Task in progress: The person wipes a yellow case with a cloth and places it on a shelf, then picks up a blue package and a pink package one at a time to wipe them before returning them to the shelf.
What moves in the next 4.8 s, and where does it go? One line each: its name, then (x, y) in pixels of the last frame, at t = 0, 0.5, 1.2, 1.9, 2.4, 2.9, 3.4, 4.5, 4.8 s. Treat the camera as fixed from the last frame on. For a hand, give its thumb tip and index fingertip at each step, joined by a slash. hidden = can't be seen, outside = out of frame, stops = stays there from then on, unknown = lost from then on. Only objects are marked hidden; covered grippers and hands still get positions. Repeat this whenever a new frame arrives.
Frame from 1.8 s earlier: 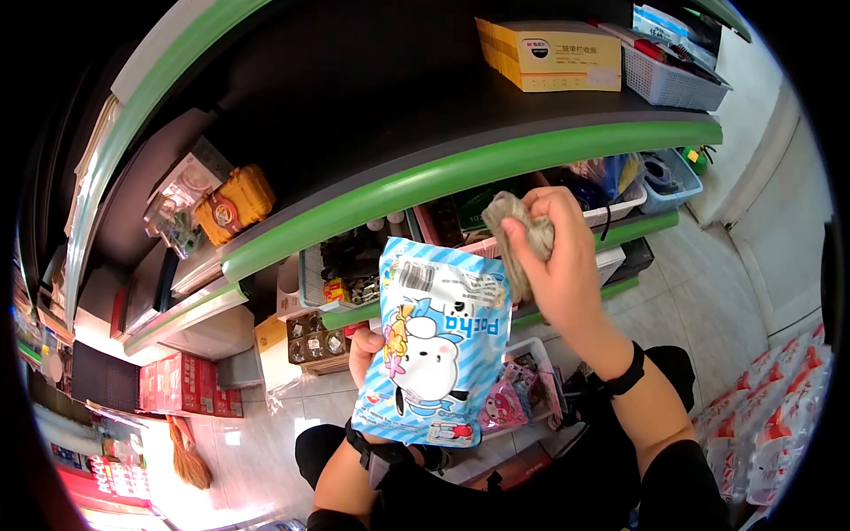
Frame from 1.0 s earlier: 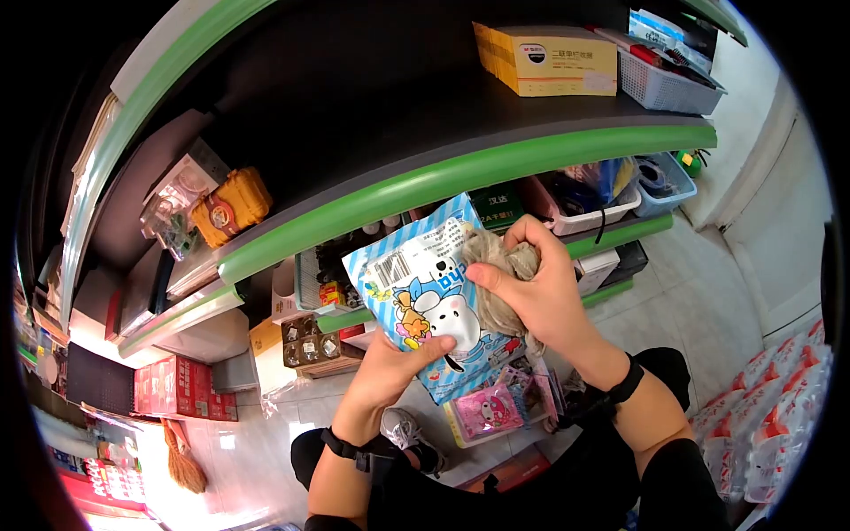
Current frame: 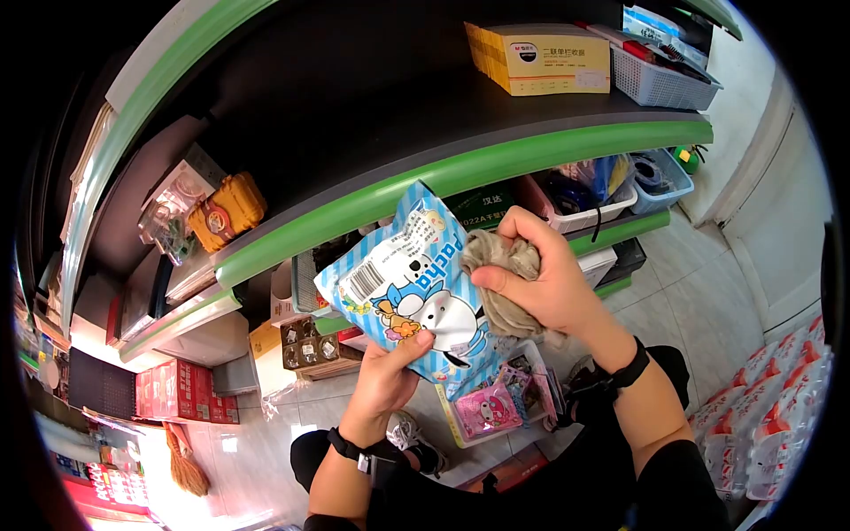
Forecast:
blue striped Pacha package: (412, 289) (384, 269) (381, 274) (382, 279) (439, 331) (411, 290) (312, 144) (327, 147) (327, 147)
grey-green cloth: (505, 279) (492, 286) (545, 237) (534, 239) (563, 390) (510, 374) (385, 142) (397, 331) (424, 338)
left hand: (424, 337)/(425, 298) (404, 314)/(392, 280) (374, 310)/(368, 273) (366, 309)/(366, 272) (403, 346)/(415, 321) (323, 304)/(336, 274) (280, 324)/(296, 304) (379, 327)/(381, 301) (366, 315)/(371, 298)
right hand: (473, 279)/(507, 254) (468, 291)/(494, 258) (533, 202)/(555, 209) (518, 215)/(546, 204) (494, 295)/(457, 308) (446, 317)/(431, 290) (307, 116)/(316, 126) (398, 322)/(407, 280) (484, 350)/(462, 325)

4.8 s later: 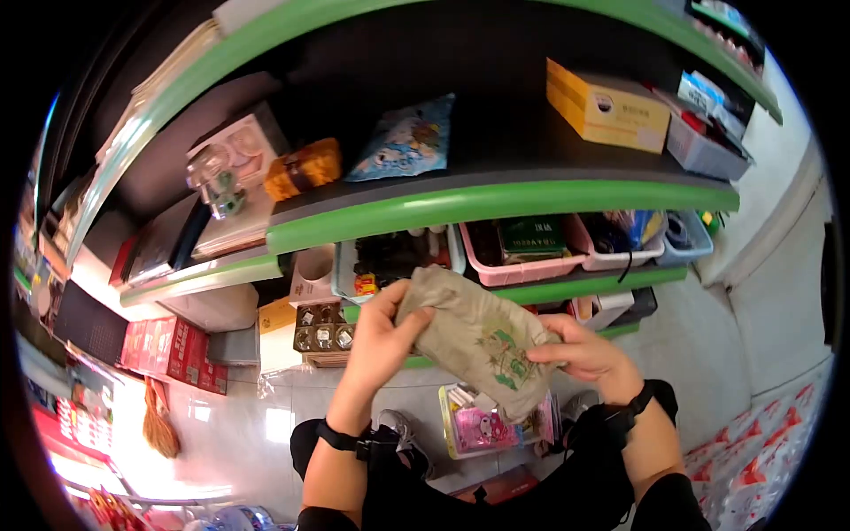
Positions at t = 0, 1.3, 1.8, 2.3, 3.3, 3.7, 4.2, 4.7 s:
grey-green cloth: (478, 339) (514, 346) (520, 345) (518, 349) (533, 345) (514, 350) (552, 326) (579, 328)
pink Melody package: (483, 429) (483, 429) (483, 429) (483, 429) (483, 429) (483, 429) (483, 429) (501, 433)
left hand: (430, 308)/(435, 293) (294, 151)/(295, 131) (301, 171)/(295, 157) (303, 191)/(291, 140) (521, 361)/(505, 317) (505, 346)/(506, 332) (491, 387)/(488, 384) (500, 419)/(503, 409)
right hand: (530, 358)/(509, 334) (530, 342)/(517, 323) (534, 343)/(523, 324) (532, 345)/(521, 324) (551, 327)/(536, 310) (527, 336)/(507, 335) (551, 315)/(539, 309) (578, 320)/(562, 313)

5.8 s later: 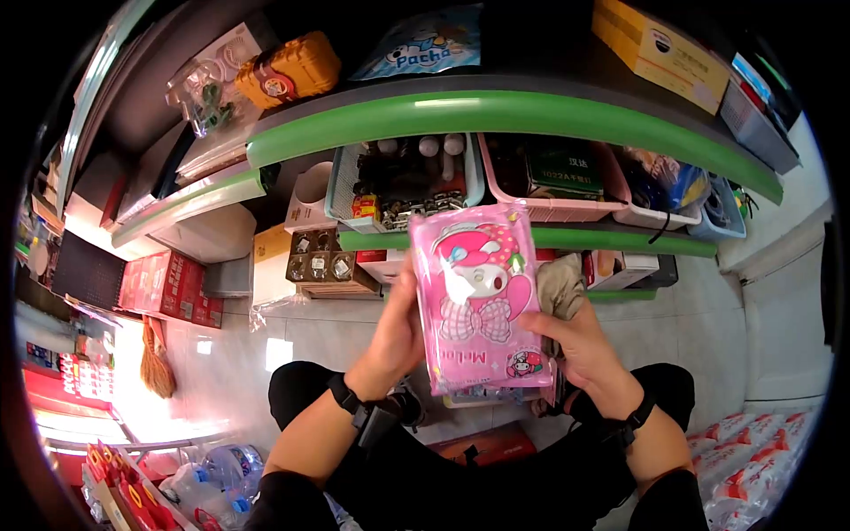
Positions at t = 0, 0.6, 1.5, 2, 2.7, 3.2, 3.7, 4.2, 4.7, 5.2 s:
grey-green cloth: (560, 285) (517, 295) (522, 278) (513, 277) (554, 257) (550, 262) (443, 378) (543, 257) (466, 355) (517, 291)
pink Melody package: (478, 299) (463, 263) (504, 329) (502, 326) (508, 334) (509, 336) (510, 297) (521, 345) (533, 290) (501, 327)
left hand: (409, 269)/(441, 247) (417, 253)/(469, 252) (472, 287)/(515, 302) (466, 284)/(518, 297) (456, 288)/(520, 312) (470, 287)/(521, 306) (469, 280)/(513, 285) (498, 306)/(529, 311) (493, 319)/(510, 304) (480, 292)/(510, 293)
right hand: (523, 318)/(524, 285) (504, 329)/(519, 266) (506, 289)/(527, 258) (511, 291)/(527, 258) (534, 265)/(565, 240) (529, 268)/(560, 244) (465, 388)/(459, 351) (532, 275)/(550, 243) (490, 375)/(477, 327) (506, 307)/(525, 269)

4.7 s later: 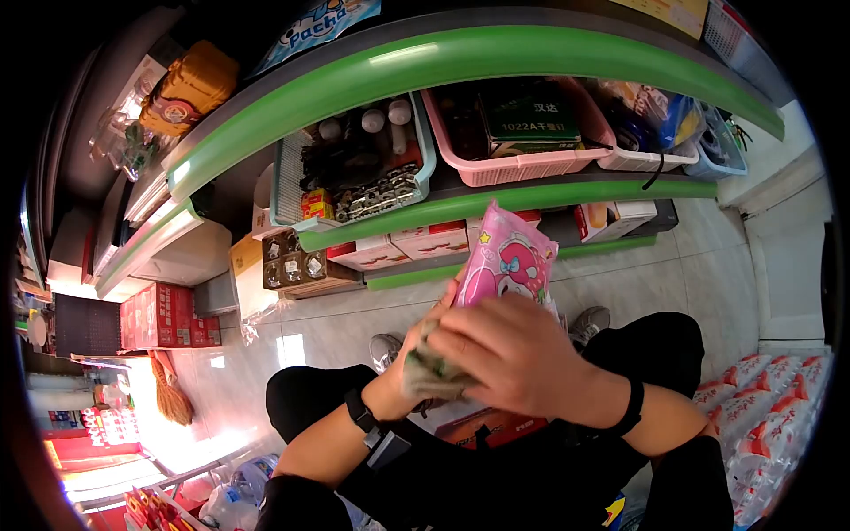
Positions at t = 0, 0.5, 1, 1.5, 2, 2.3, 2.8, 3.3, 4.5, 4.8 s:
grey-green cloth: (434, 365) (482, 283) (523, 226) (430, 384) (571, 194) (477, 305) (537, 227) (503, 273) (534, 235) (586, 197)
pink Melody package: (505, 276) (475, 323) (487, 314) (476, 278) (486, 307) (481, 346) (505, 334) (494, 353) (484, 315) (492, 321)
left hand: (459, 319)/(483, 291) (443, 285)/(484, 277) (446, 283)/(489, 279) (423, 279)/(460, 262) (419, 276)/(476, 274) (475, 347)/(467, 266) (490, 372)/(499, 275) (490, 365)/(492, 281) (461, 359)/(468, 276) (457, 371)/(474, 293)
right hand: (468, 381)/(439, 335) (472, 305)/(487, 256) (506, 242)/(531, 198) (453, 381)/(435, 353) (550, 200)/(578, 171) (482, 318)/(493, 260) (516, 236)/(541, 207) (490, 287)/(515, 247) (514, 238)/(536, 223) (575, 177)/(599, 161)

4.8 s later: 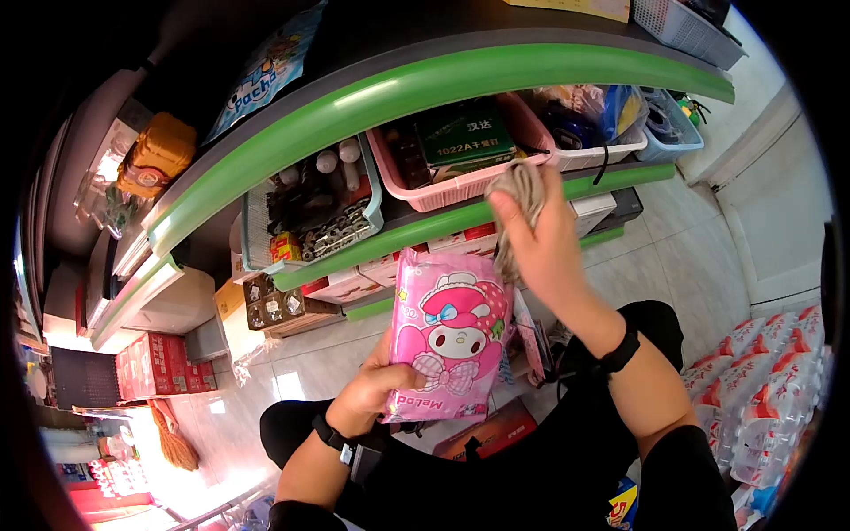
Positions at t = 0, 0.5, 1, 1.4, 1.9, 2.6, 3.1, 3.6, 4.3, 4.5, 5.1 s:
grey-green cloth: (518, 206) (426, 324) (523, 195) (463, 302) (465, 270) (452, 268) (401, 367) (436, 276) (430, 320) (446, 284) (537, 206)
pink Melody package: (448, 336) (418, 313) (431, 321) (354, 287) (407, 352) (434, 349) (422, 327) (445, 362) (411, 363) (425, 376) (428, 350)
left hand: (419, 385)/(430, 311) (414, 348)/(407, 281) (398, 359)/(407, 302) (350, 334)/(331, 275) (386, 329)/(433, 319) (407, 319)/(457, 317) (406, 326)/(434, 304) (426, 320)/(453, 306) (379, 299)/(443, 292) (395, 306)/(468, 312) (377, 314)/(444, 311)
right hand: (502, 190)/(529, 168) (418, 322)/(439, 280) (507, 185)/(522, 174) (460, 253)/(440, 269) (441, 288)/(449, 249) (425, 284)/(451, 249) (407, 382)/(394, 346) (425, 293)/(439, 254) (415, 319)/(431, 273) (427, 302)/(447, 263) (522, 167)/(503, 191)

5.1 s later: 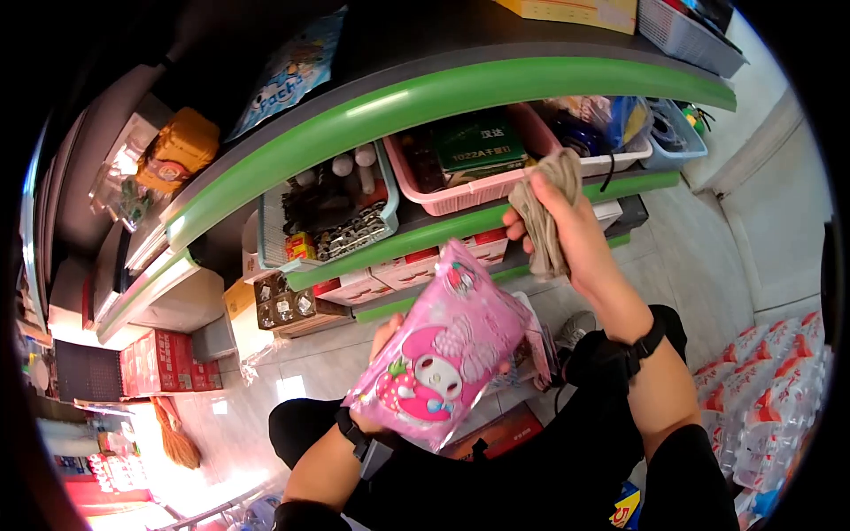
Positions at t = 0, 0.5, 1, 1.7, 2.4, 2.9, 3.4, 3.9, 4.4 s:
grey-green cloth: (547, 210) (479, 264) (511, 222) (497, 243) (479, 285) (516, 246) (489, 263) (522, 245) (493, 256)
pink Melody package: (441, 348) (440, 354) (454, 363) (444, 350) (433, 326) (451, 319) (421, 284) (393, 269) (399, 280)
left hand: (394, 311)/(456, 311) (411, 327)/(472, 312) (397, 356)/(467, 330) (410, 361)/(449, 326) (434, 351)/(429, 297) (420, 345)/(442, 314) (442, 330)/(436, 294) (381, 308)/(387, 271) (409, 323)/(404, 284)
right hand: (534, 173)/(516, 196) (456, 266)/(467, 257) (492, 220)/(498, 227) (477, 230)/(481, 240) (465, 267)/(462, 269) (515, 205)/(492, 217) (473, 247)/(474, 257) (522, 192)/(496, 219) (483, 228)/(483, 246)

